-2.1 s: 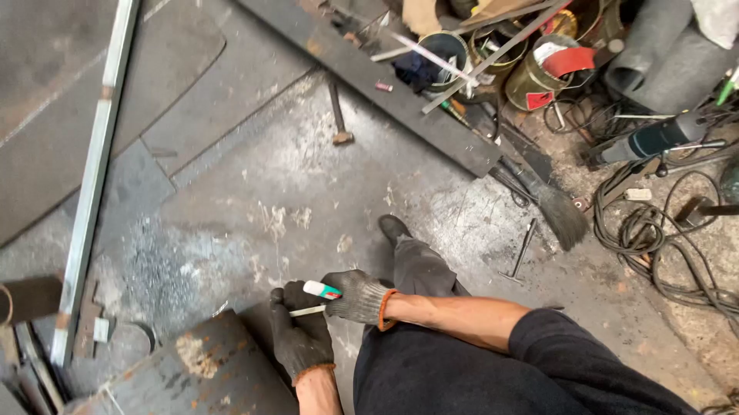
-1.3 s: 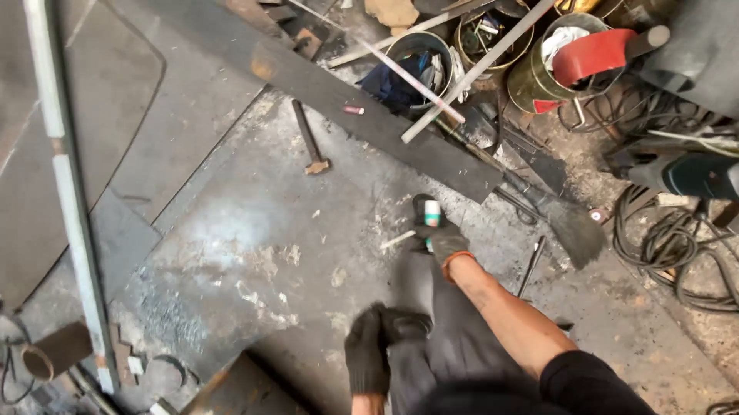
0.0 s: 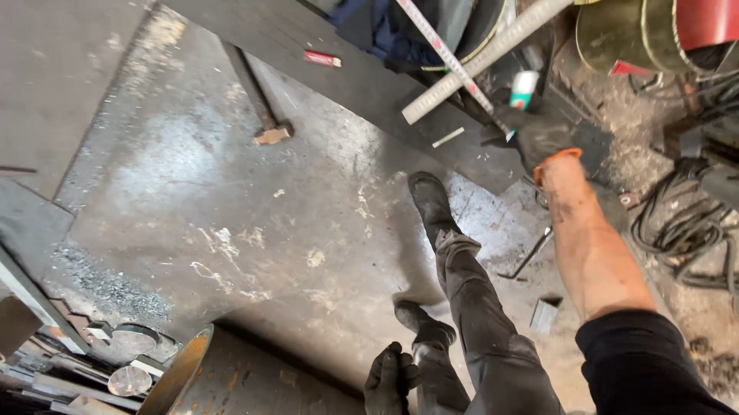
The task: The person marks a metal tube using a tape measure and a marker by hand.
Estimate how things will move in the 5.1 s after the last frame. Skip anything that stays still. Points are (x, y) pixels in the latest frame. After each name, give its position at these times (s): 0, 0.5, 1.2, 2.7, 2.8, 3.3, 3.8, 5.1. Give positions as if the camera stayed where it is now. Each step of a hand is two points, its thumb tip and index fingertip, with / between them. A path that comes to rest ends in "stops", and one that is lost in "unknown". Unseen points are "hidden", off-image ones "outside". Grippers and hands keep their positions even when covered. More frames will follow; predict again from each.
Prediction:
green and white paint marker: (521, 97) (459, 328) outside outside outside outside outside outside
white measuring tape strip: (436, 44) (192, 196) outside outside outside outside outside outside
left hand: (389, 354)/(398, 348) outside outside outside outside outside outside outside
right hand: (501, 110)/(499, 106) (435, 348)/(437, 321) outside outside outside outside outside outside

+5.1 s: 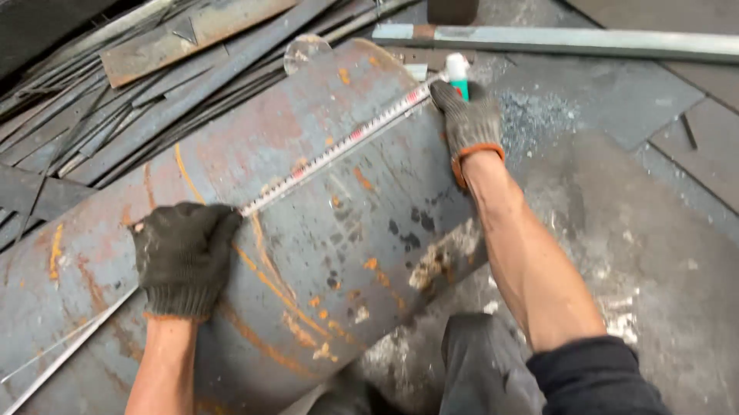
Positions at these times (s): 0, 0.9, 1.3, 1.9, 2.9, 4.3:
green and white paint marker: (458, 81) (451, 46) (458, 46) (459, 46) (465, 46) (470, 38)
white measuring tape strip: (241, 213) (225, 189) (234, 185) (237, 183) (239, 181) (165, 233)
left hand: (237, 213)/(230, 209) (222, 191)/(211, 188) (230, 187)/(218, 184) (233, 186)/(221, 183) (235, 186)/(223, 183) (141, 255)/(137, 249)
right hand: (438, 78)/(453, 76) (427, 56)/(437, 56) (434, 54)/(444, 51) (434, 55)/(441, 57) (438, 55)/(450, 55) (444, 44)/(457, 42)

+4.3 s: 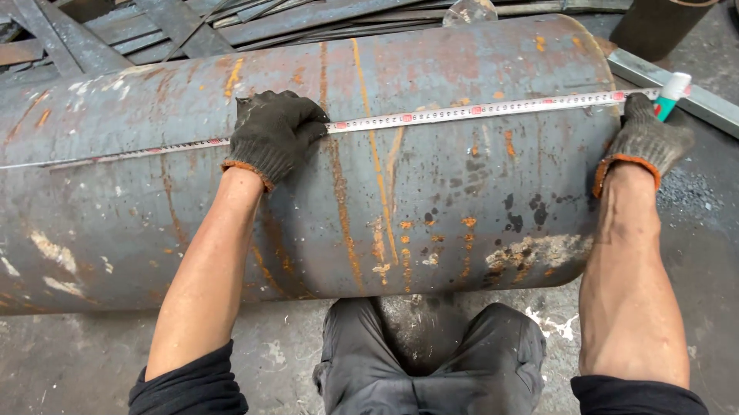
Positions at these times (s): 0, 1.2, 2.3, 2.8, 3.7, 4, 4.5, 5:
green and white paint marker: (667, 100) (671, 96) (384, 95) (363, 106) stops
right hand: (637, 95)/(649, 99) (648, 94)/(664, 97) (355, 116)/(364, 92) (340, 120)/(349, 102) stops

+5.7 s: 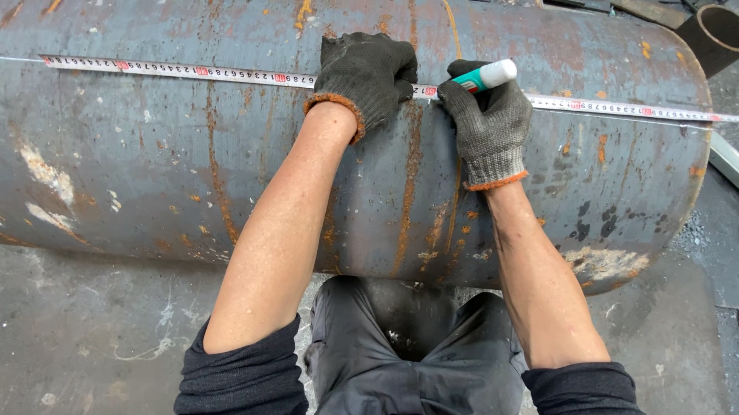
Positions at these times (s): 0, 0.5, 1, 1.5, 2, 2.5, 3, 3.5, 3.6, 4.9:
green and white paint marker: (477, 80) (475, 81) (473, 82) (473, 79) (474, 80) (476, 80) (497, 76) (728, 81) outside (735, 34)
white measuring tape strip: (416, 91) (416, 91) (418, 79) (416, 77) (417, 78) (417, 77) (418, 52) (431, 38) (422, 35) outside
left hand: (408, 86)/(402, 78) (407, 84)/(403, 77) (410, 70)/(404, 65) (412, 70)/(403, 63) (413, 72)/(402, 67) (414, 71)/(406, 66) (413, 46)/(405, 41) (419, 31)/(411, 30) (415, 28)/(408, 29) outside
right hand: (446, 86)/(459, 69) (442, 88)/(458, 69) (444, 86)/(456, 67) (442, 86)/(455, 66) (443, 85)/(457, 64) (447, 85)/(459, 68) (463, 85)/(471, 72) (686, 85)/(689, 77) outside (704, 29)/(708, 40)

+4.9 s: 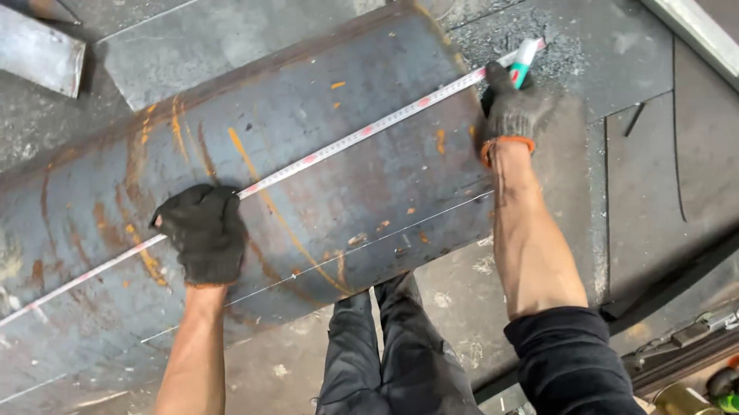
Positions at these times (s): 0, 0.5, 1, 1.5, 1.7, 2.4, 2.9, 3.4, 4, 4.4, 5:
green and white paint marker: (520, 69) (510, 78) (508, 80) (506, 74) (502, 77) (501, 78) (503, 69) (508, 71) (509, 67) (509, 64) (509, 72)
white measuring tape strip: (245, 193) (237, 184) (238, 178) (251, 164) (254, 169) (257, 165) (264, 156) (236, 178) (248, 184) (236, 182) (243, 170)
left hand: (235, 198)/(232, 195) (222, 190)/(221, 188) (220, 188)/(222, 187) (231, 181)/(226, 183) (234, 183)/(227, 188) (237, 177)/(226, 186) (244, 173)/(232, 179) (222, 175)/(205, 172) (221, 181)/(193, 178) (221, 182)/(209, 176) (226, 195)/(215, 189)
right hand: (495, 65)/(502, 70) (485, 79)/(492, 76) (485, 81)/(489, 75) (483, 75)/(486, 76) (478, 78)/(482, 79) (479, 78)/(483, 77) (483, 71)/(481, 75) (486, 79)/(491, 79) (489, 76)/(487, 77) (481, 67)/(478, 71) (483, 80)/(486, 79)

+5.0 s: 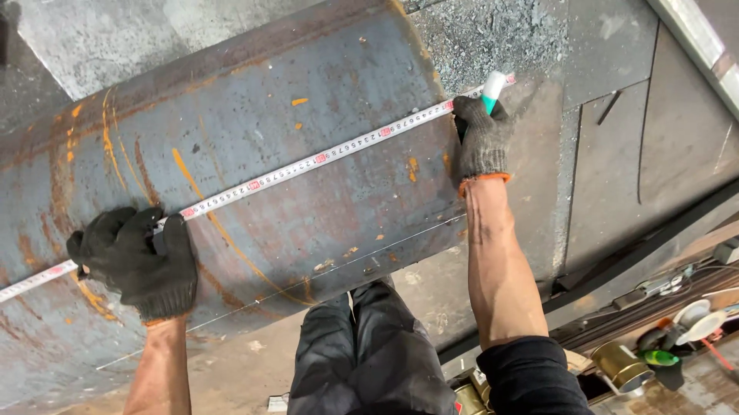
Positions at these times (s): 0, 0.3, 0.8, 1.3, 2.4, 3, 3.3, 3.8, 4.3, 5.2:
green and white paint marker: (490, 97) (490, 97) (495, 97) (471, 133) (202, 228) (204, 227) (202, 226) (202, 226) (204, 226) (255, 274)
white measuring tape strip: (189, 213) (192, 211) (186, 214) (201, 211) (155, 243) (161, 236) (161, 236) (165, 234) (165, 233) (158, 241)
left hand: (172, 234)/(158, 229) (177, 226)/(162, 225) (163, 224)/(142, 224) (161, 232)/(142, 229) (149, 245)/(132, 242) (158, 240)/(139, 234) (159, 240)/(138, 233) (162, 238)/(141, 230) (163, 237)/(144, 229) (152, 241)/(138, 243)
right hand: (462, 103)/(465, 101) (464, 102)/(467, 100) (468, 98)/(477, 95) (466, 115)/(460, 119) (183, 239)/(183, 217) (185, 238)/(188, 213) (185, 236)/(185, 214) (186, 235)/(184, 215) (187, 234)/(186, 214) (244, 286)/(246, 256)

